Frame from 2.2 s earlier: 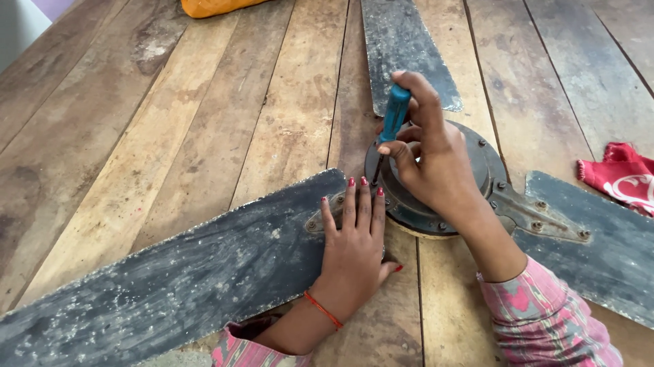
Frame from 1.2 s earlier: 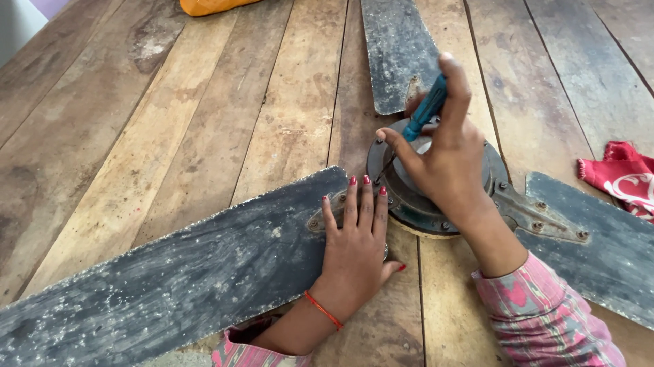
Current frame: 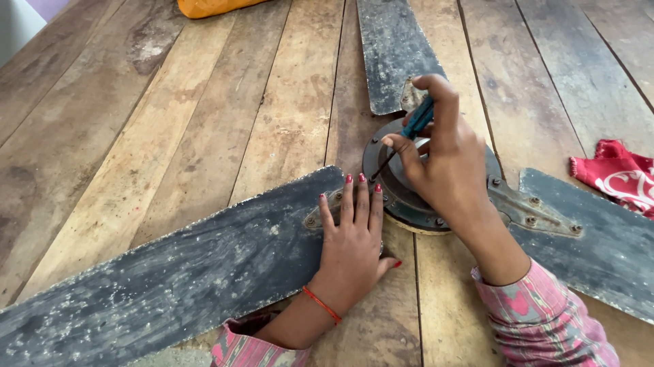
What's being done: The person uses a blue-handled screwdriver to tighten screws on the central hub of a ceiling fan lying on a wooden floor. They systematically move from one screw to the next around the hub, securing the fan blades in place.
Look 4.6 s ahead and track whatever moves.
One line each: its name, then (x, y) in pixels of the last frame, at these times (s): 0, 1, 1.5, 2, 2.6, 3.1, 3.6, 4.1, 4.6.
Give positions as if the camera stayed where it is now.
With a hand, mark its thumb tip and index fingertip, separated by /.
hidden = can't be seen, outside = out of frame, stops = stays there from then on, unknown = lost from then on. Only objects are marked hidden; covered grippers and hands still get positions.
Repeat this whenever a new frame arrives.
right hand: (383, 135)/(423, 83) (412, 130)/(414, 90) (388, 126)/(416, 82) (389, 139)/(424, 73) (376, 134)/(436, 59) (397, 130)/(429, 64) (390, 130)/(437, 70) (382, 137)/(434, 70) (395, 136)/(424, 71)

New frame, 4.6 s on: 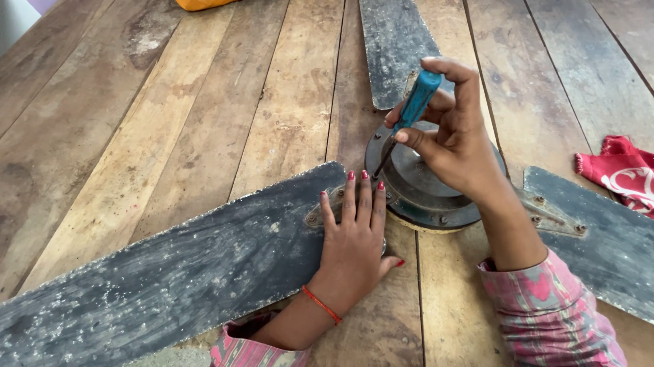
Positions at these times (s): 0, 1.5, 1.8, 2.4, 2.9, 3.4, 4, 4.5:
blue-handled screwdriver: (406, 120) (406, 116) (417, 117) (427, 108) (561, 97) (558, 138) (500, 144) (496, 141)
left hand: (401, 263)/(376, 186) (396, 264)/(374, 188) (398, 265)/(374, 187) (403, 264)/(376, 187) (435, 260)/(404, 178) (455, 162)/(427, 114) (451, 165)/(438, 124) (453, 165)/(437, 124)
right hand: (397, 133)/(427, 67) (394, 127)/(435, 60) (394, 120)/(454, 67) (411, 115)/(460, 53) (546, 114)/(648, 58) (535, 144)/(617, 71) (483, 158)/(537, 89) (480, 155)/(532, 87)

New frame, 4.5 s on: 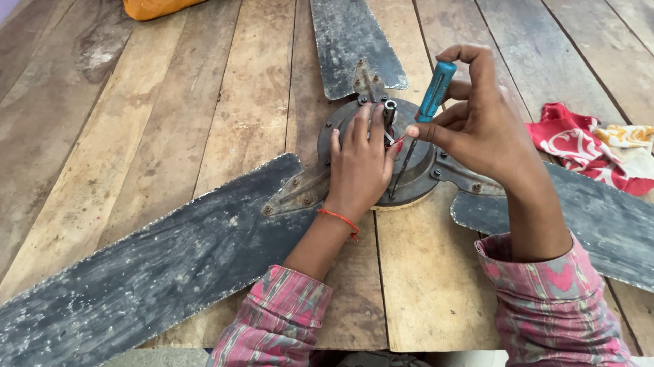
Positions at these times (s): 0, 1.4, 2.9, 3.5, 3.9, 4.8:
blue-handled screwdriver: (424, 116) (416, 123) (415, 129) (412, 125) (414, 124) (423, 127)
right hand: (412, 130)/(449, 61) (400, 133)/(439, 62) (418, 111)/(438, 72) (396, 114)/(426, 62) (418, 112)/(432, 64) (404, 113)/(458, 66)

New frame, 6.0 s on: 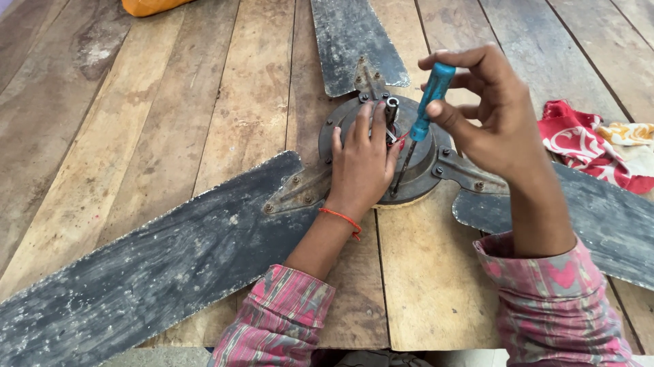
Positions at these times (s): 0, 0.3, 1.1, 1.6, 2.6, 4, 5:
right hand: (426, 107)/(443, 65) (421, 105)/(452, 67) (420, 100)/(447, 59) (418, 100)/(462, 73) (411, 105)/(436, 78) (433, 92)/(466, 89) (417, 111)/(439, 78)

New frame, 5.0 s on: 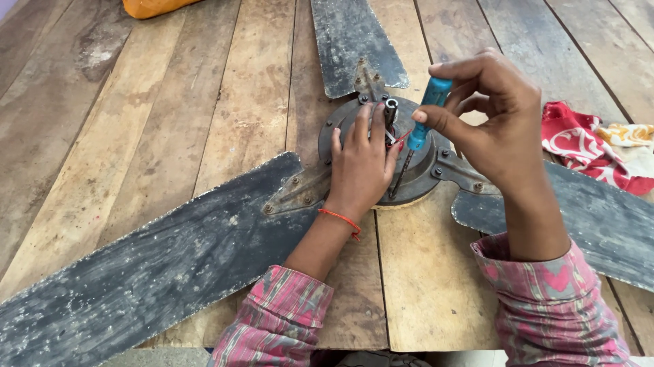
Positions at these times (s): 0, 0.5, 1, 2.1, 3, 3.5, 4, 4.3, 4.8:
right hand: (416, 114)/(438, 80) (407, 109)/(452, 83) (408, 124)/(425, 77) (409, 128)/(428, 77) (420, 129)/(435, 65) (417, 127)/(418, 74) (411, 123)/(416, 61) (408, 129)/(435, 69) (400, 128)/(422, 65)

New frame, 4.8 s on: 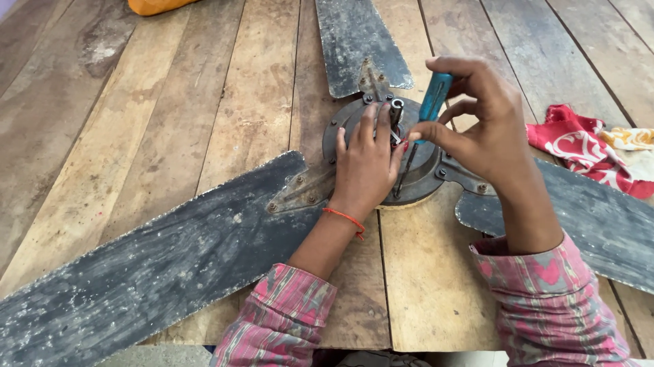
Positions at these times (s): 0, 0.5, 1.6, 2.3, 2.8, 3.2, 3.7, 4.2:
blue-handled screwdriver: (422, 129) (426, 127) (420, 128) (425, 131) (422, 135) (421, 148) (415, 140) (418, 141)
left hand: (404, 145)/(384, 104) (403, 145)/(385, 104) (403, 145)/(384, 104) (403, 145)/(383, 105) (405, 153)/(376, 98) (405, 163)/(374, 108) stops
right hand: (406, 127)/(430, 64) (419, 118)/(448, 66) (416, 119)/(435, 66) (419, 127)/(441, 72) (420, 128)/(435, 80) (428, 130)/(440, 94) (428, 122)/(422, 75) (426, 125)/(432, 83)

